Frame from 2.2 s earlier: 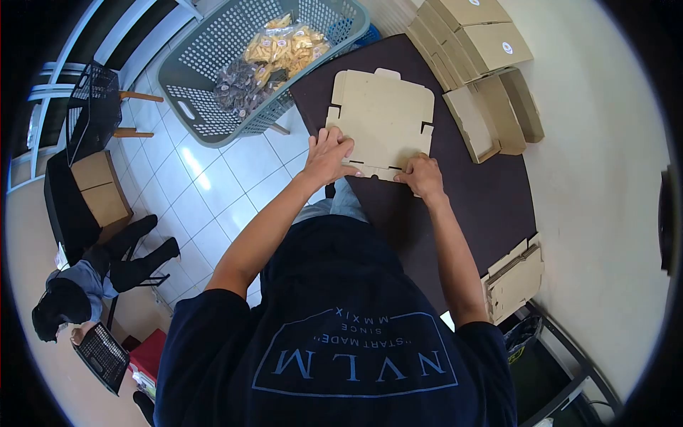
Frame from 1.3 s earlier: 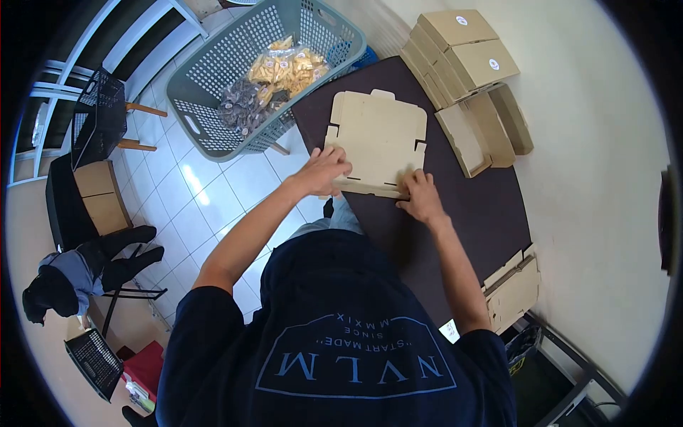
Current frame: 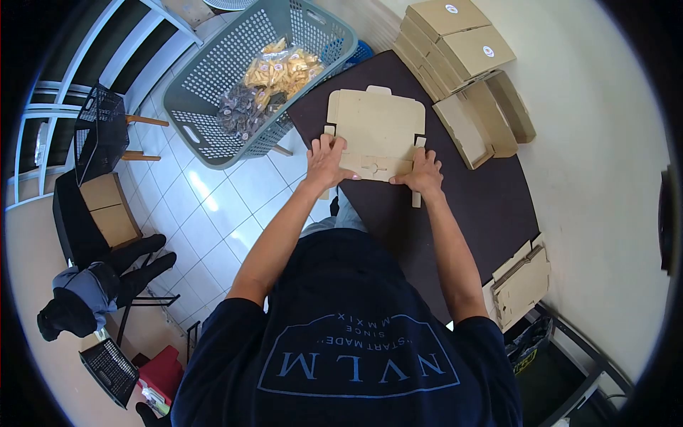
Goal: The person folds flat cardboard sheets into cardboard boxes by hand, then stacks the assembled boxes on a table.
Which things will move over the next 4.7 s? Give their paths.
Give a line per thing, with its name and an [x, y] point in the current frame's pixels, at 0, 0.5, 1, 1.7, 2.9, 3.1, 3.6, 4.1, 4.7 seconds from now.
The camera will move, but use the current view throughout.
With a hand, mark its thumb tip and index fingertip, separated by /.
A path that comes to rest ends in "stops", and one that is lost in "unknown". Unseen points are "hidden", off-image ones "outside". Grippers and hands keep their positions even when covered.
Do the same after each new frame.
left hand: [353, 179]/[344, 147] [338, 178]/[339, 147] [316, 153]/[312, 147] [338, 179]/[335, 164] [336, 166]/[325, 156] [332, 158]/[326, 149] [322, 142]/[328, 134] [313, 144]/[330, 139] [321, 184]/[325, 172]
right hand: [394, 183]/[418, 157] [403, 185]/[417, 158] [415, 174]/[417, 165] [379, 179]/[382, 174] [356, 153]/[357, 133] [366, 160]/[365, 137] stops

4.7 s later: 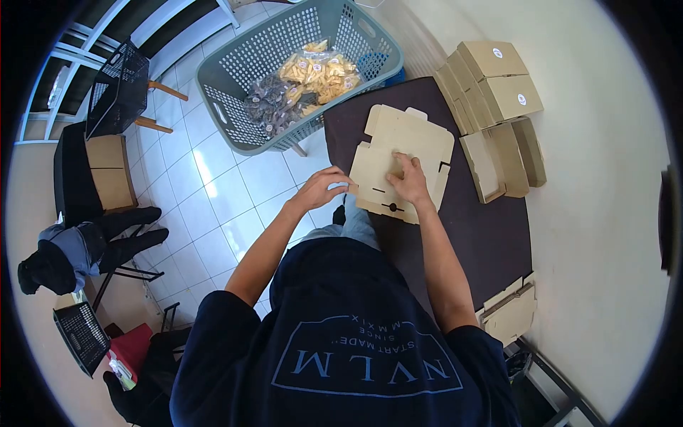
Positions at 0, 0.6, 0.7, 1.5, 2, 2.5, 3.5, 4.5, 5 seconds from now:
foldable brown cardboard box: [402, 163] [403, 164] [404, 164] [399, 164] [401, 163] [402, 164] [405, 164] [401, 166] [398, 185]
left hand: [347, 191]/[353, 180] [356, 176]/[348, 166] [356, 177]/[348, 166] [430, 185]/[441, 173] [430, 191]/[444, 171] [415, 211]/[429, 195] [383, 183]/[386, 177] [373, 129]/[366, 123] [355, 162]/[373, 154]
right hand: [389, 179]/[395, 155] [391, 174]/[397, 154] [394, 174]/[399, 155] [442, 180]/[445, 174] [449, 196]/[451, 177] [438, 209]/[442, 202] [443, 188]/[443, 188] [445, 160]/[449, 158] [443, 178]/[443, 176]

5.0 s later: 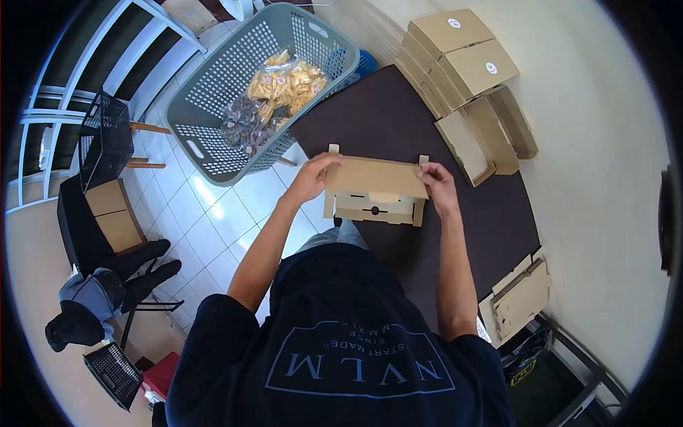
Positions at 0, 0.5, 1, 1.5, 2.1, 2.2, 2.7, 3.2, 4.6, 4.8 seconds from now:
left hand: [326, 173]/[341, 163] [343, 188]/[346, 173] [341, 193]/[349, 166] [348, 190]/[348, 165] [365, 162]/[363, 145] [367, 154]/[365, 139] [364, 159]/[368, 144] [357, 151]/[360, 134] [409, 152]/[418, 140] [407, 153]/[418, 139]
right hand: [422, 171]/[421, 168] [373, 178]/[381, 164] [340, 188]/[351, 159] [383, 198]/[395, 172] [393, 174]/[399, 153] [395, 168]/[400, 149] [370, 173]/[381, 152] [410, 179]/[422, 160] [417, 157]/[418, 147] [420, 146]/[421, 136]

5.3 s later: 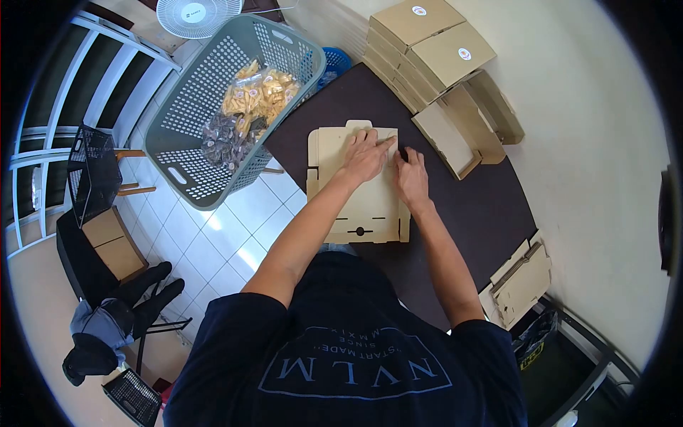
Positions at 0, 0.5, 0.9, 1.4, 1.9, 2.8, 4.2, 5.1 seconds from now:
left hand: [384, 153]/[395, 138] [392, 148]/[397, 133] [307, 156]/[294, 147] [331, 159]/[324, 148] [334, 177]/[329, 157] [352, 145]/[353, 126] [313, 223]/[318, 217] [321, 227]/[326, 215]
right hand: [399, 165]/[399, 152] [398, 172]/[398, 161] [383, 148]/[383, 142] [339, 150]/[326, 135] [338, 152]/[326, 137] [375, 135]/[367, 126] [413, 220]/[410, 213] [449, 230]/[452, 232]

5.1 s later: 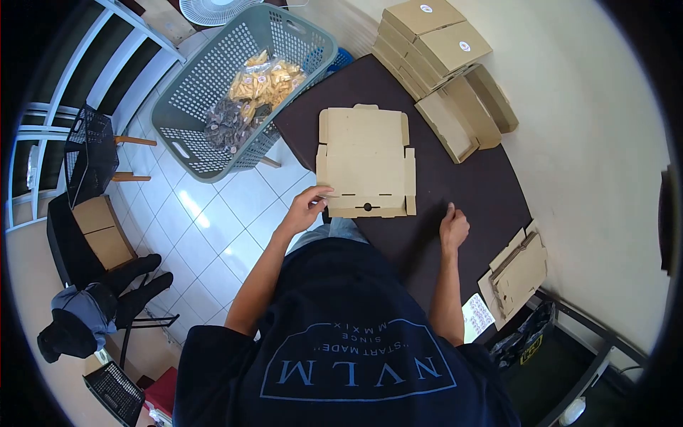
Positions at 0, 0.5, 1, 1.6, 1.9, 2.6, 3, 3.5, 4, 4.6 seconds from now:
left hand: [326, 200]/[332, 189] [335, 196]/[342, 186] [339, 196]/[337, 193] [342, 197]/[335, 195] [341, 189]/[333, 184] [345, 200]/[345, 196] [348, 197]/[346, 197] [350, 180]/[348, 178] [331, 146]/[322, 145] [330, 154]/[325, 140]
right hand: [450, 210]/[452, 214] [417, 198]/[413, 188] [400, 200]/[397, 193] [395, 194]/[396, 194] [393, 192]/[398, 188] [388, 202]/[383, 198] [388, 197]/[384, 195] [389, 180]/[389, 178] [397, 162]/[404, 152] [397, 157]/[405, 154]

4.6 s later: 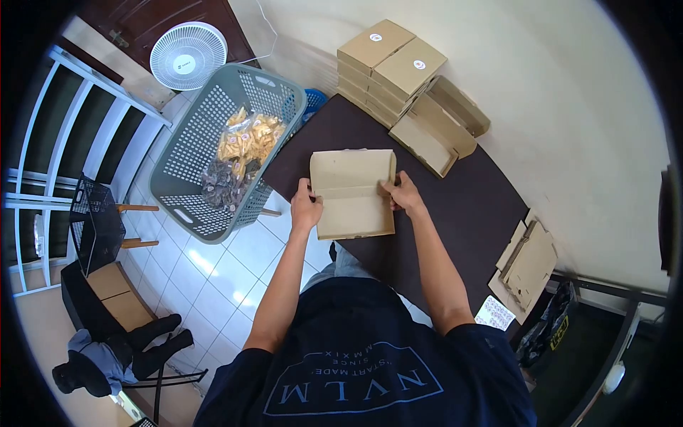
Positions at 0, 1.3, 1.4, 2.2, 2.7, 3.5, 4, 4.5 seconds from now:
foldable brown cardboard box: [354, 195] [408, 218] [431, 222] [497, 171] [493, 167] stops
left hand: [319, 199]/[312, 187] [378, 197]/[375, 192] [408, 200]/[408, 191] [492, 159]/[485, 139] [486, 190]/[486, 176] [453, 225]/[454, 215] [436, 254]/[442, 251] [479, 257]/[476, 254]
right hand: [381, 188]/[388, 183] [437, 217]/[448, 211] [458, 226]/[466, 222] [510, 185]/[509, 188] [506, 185]/[506, 188] [505, 232]/[506, 230] [490, 338]/[488, 338] [536, 293]/[539, 299]

